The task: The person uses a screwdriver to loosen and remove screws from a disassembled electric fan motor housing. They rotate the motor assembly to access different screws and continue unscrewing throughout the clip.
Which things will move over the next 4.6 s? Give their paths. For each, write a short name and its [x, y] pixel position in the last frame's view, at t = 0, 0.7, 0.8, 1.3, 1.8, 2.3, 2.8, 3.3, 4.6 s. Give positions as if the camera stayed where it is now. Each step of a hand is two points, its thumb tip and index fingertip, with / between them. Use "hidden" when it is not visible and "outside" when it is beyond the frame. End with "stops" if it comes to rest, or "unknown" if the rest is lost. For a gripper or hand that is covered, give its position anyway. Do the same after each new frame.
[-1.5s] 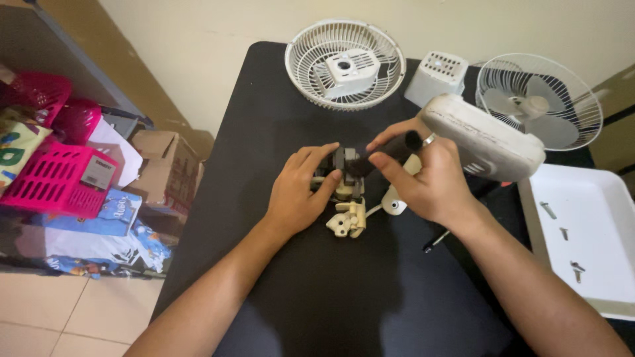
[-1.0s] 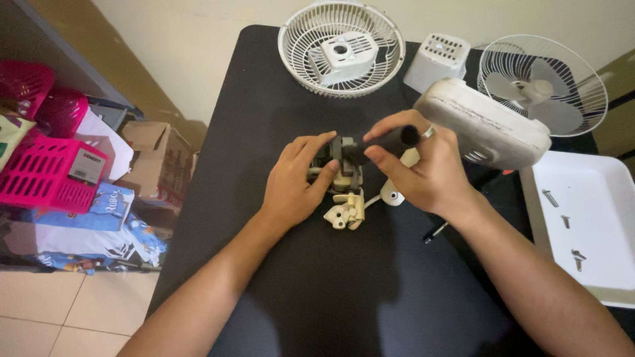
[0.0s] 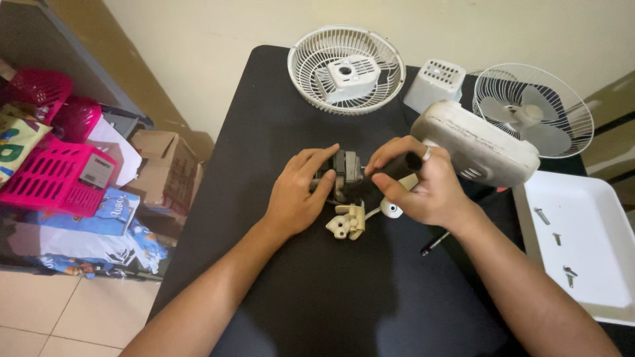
black tube-handled brush: [388, 174] [393, 167] [381, 170] [389, 170] [390, 171] [390, 172] [386, 171] [430, 209] [405, 214]
left hand: [332, 174]/[335, 146] [335, 175]/[336, 148] [335, 174]/[336, 146] [336, 175]/[335, 147] [340, 179]/[335, 146] [339, 181]/[336, 148] [339, 183]/[337, 152] [336, 209]/[337, 194] [347, 234]/[350, 193]
right hand: [378, 178]/[382, 167] [382, 171]/[386, 153] [378, 177]/[380, 157] [382, 174]/[382, 157] [380, 174]/[384, 160] [382, 175]/[382, 159] [380, 174]/[385, 158] [417, 210]/[428, 198] [408, 222]/[423, 207]

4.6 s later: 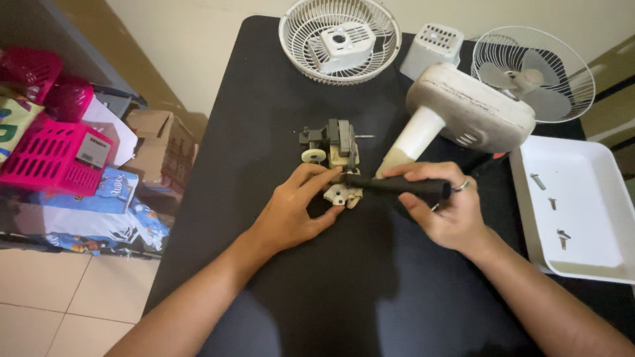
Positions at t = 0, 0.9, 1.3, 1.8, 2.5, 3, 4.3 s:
black tube-handled brush: [399, 185] [382, 202] [380, 198] [381, 198] [386, 197] [406, 188] [393, 195]
right hand: [402, 194]/[417, 178] [381, 212]/[393, 189] [378, 214]/[391, 189] [378, 212]/[392, 190] [384, 205]/[397, 185] [406, 190]/[421, 173] [389, 209]/[405, 187]

